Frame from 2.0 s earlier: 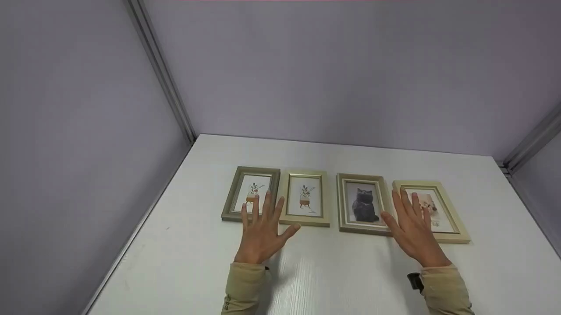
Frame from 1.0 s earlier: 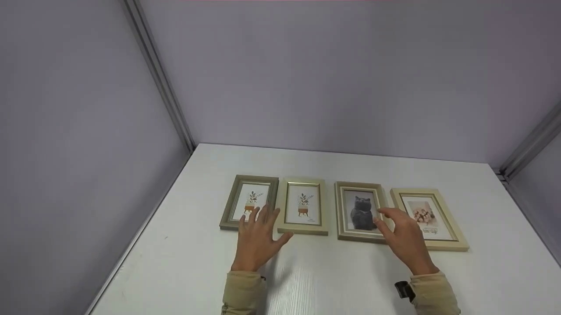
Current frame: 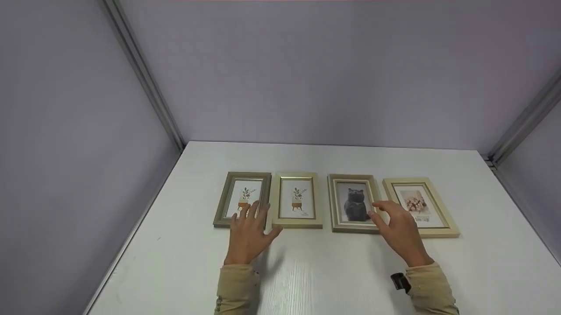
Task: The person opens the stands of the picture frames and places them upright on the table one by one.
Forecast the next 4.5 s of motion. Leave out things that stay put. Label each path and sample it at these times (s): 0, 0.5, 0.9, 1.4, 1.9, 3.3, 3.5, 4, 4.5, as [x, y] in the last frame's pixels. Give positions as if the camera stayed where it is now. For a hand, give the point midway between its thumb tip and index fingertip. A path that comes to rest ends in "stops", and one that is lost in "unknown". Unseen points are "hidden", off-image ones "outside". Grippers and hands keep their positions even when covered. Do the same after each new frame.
left hand: [272, 216] [267, 214] [262, 214] [259, 213] [257, 214] [240, 212] [238, 213] [238, 215] [233, 213]
right hand: [369, 209] [368, 208] [367, 209] [366, 209] [364, 209] [354, 211] stops

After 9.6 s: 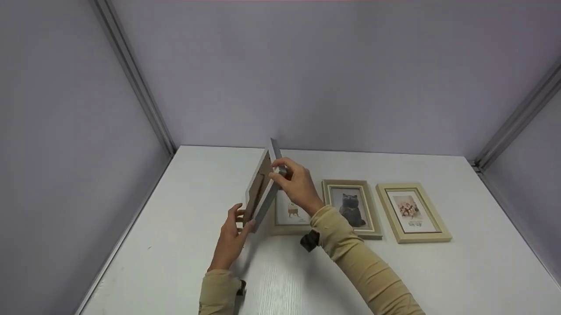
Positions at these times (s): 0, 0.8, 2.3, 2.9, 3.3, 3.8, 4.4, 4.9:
gray-green picture frame with plant print: [264, 186] [267, 187] [263, 191] [254, 189] [249, 188] [240, 193] stops
left hand: [247, 212] [235, 210] stops
right hand: [269, 171] [269, 174] [253, 188] [240, 193] [233, 194] [222, 205] [238, 201] [265, 196]

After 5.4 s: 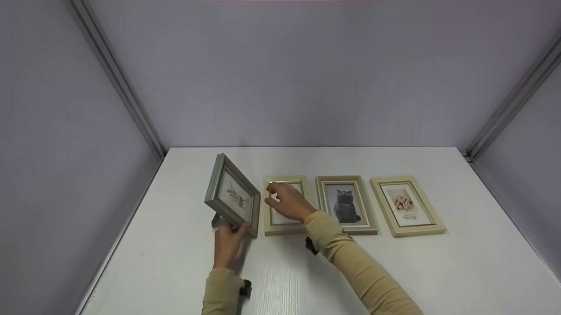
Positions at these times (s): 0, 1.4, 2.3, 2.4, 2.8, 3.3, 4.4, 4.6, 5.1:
left hand: [241, 220] [209, 216] [207, 214] [206, 213] [203, 207] [210, 216] [214, 214] [224, 216] [249, 223]
right hand: [264, 195] [262, 199] [257, 202] [256, 202] [253, 204] [255, 205] [264, 204] [272, 202] [285, 198]

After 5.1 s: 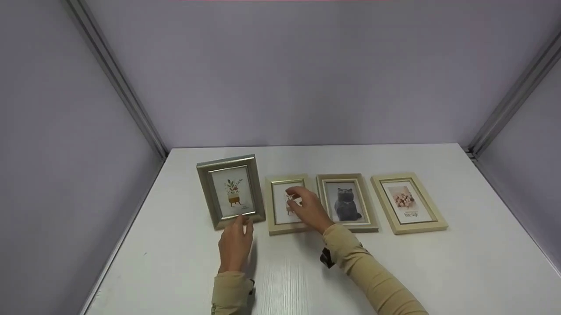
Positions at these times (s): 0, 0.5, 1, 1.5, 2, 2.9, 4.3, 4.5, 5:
left hand: [249, 222] [258, 226] [265, 222] [271, 225] [273, 225] [277, 218] [272, 216] stops
right hand: [285, 197] [286, 199] [287, 204] [293, 206] [302, 206] [309, 202] [305, 200] [305, 195] [302, 183]

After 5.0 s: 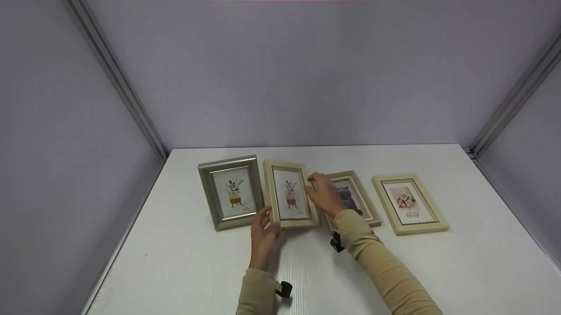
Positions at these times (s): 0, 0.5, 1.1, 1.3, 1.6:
right hand: [304, 184] [298, 175] [292, 162] [291, 161] unknown

